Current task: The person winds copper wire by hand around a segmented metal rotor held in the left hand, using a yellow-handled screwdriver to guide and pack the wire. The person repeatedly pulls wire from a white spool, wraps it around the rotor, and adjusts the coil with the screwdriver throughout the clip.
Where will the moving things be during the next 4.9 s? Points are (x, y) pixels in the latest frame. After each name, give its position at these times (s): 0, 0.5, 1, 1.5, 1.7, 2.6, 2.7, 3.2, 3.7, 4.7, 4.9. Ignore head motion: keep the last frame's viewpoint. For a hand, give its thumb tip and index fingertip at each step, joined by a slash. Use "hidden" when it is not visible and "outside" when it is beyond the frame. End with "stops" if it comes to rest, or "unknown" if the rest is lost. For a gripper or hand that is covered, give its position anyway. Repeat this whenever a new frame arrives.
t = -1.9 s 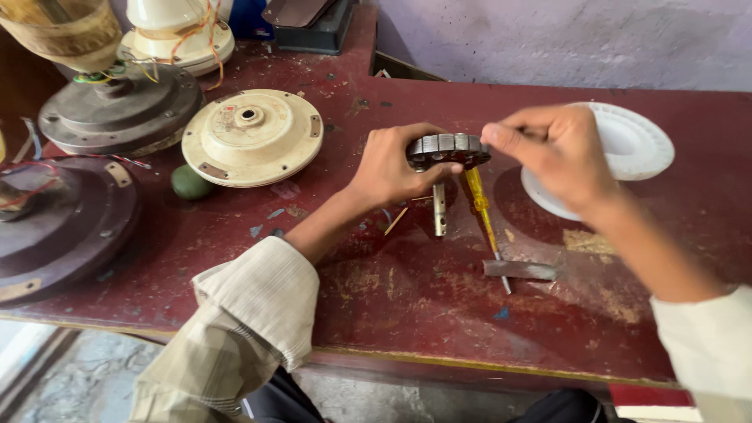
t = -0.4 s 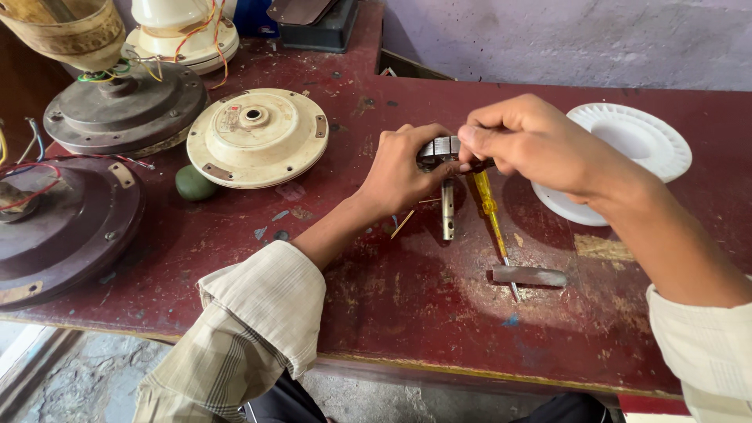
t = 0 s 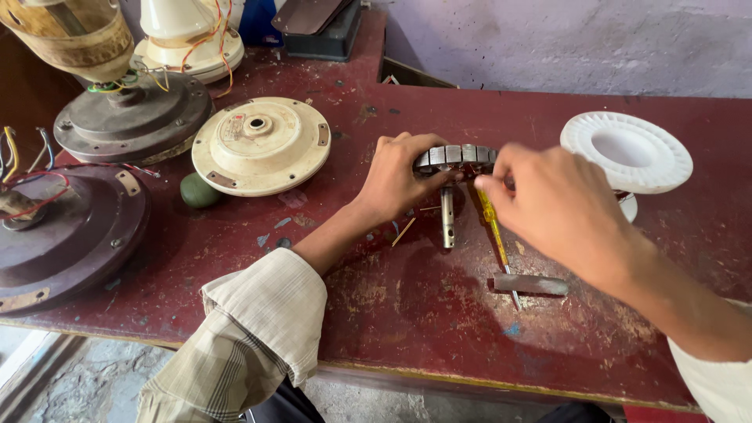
strand of copper wire: (470, 180) (463, 189) (468, 180) hidden hidden (461, 197) (460, 198) (471, 190) hidden hidden hidden
left hand: (451, 175)/(445, 153) (445, 173)/(444, 150) (445, 175)/(442, 154) (459, 179)/(447, 158) (462, 180)/(448, 164) (454, 181)/(442, 153) (454, 181)/(443, 153) (459, 181)/(453, 137) (448, 176)/(455, 144) (443, 200)/(476, 162) (480, 219)/(484, 213)
right hand: (483, 186)/(502, 191) (484, 232)/(482, 228) (458, 204)/(486, 196) (502, 154)/(477, 170) (500, 147)/(471, 154) (451, 233)/(464, 256) (449, 240)/(467, 263) (456, 229)/(468, 239) (472, 176)/(460, 188) (469, 264)/(475, 281) (497, 228)/(500, 246)

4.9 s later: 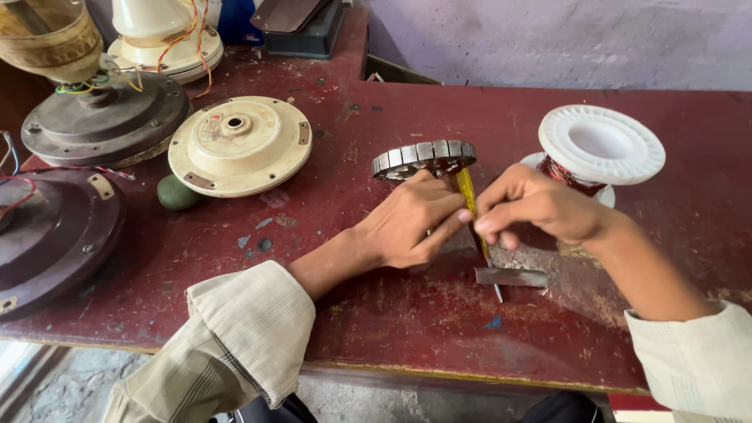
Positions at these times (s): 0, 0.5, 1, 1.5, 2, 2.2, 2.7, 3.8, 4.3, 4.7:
segmented metal rotor with shaft: (424, 160) (424, 160) (424, 160) (424, 160) (424, 160) (424, 160) (409, 166) (439, 158) stops
left hand: (468, 216)/(471, 210) (459, 215)/(449, 222) (467, 214)/(456, 207) (446, 213)/(462, 212) (445, 211)/(456, 203) (461, 199)/(456, 204) (459, 231)/(477, 202) (425, 181)/(442, 126) (437, 176)/(436, 139) (444, 175)/(435, 143)
right hand: (485, 225)/(488, 242) (503, 206)/(504, 220) (495, 198)/(486, 200) (486, 197)/(476, 190) (478, 227)/(466, 209) (483, 201)/(473, 196) (515, 180)/(520, 178) (450, 207)/(454, 205) (471, 198)/(457, 202) (496, 176)/(491, 203)

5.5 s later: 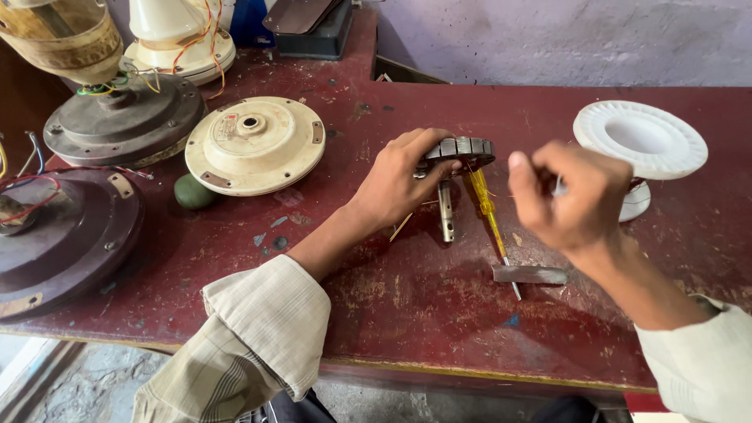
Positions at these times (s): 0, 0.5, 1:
yellow-handled screwdriver: (490, 216) (505, 225) (548, 184)
curled grey sandpaper strip: (529, 275) (550, 284) (570, 277)
strand of copper wire: (484, 186) (503, 195) hidden
left hand: (456, 164)/(448, 136) (442, 169)/(452, 134) (445, 171)/(450, 136)
right hand: (512, 165)/(529, 189) (499, 237)/(521, 245) (543, 179)/(541, 198)

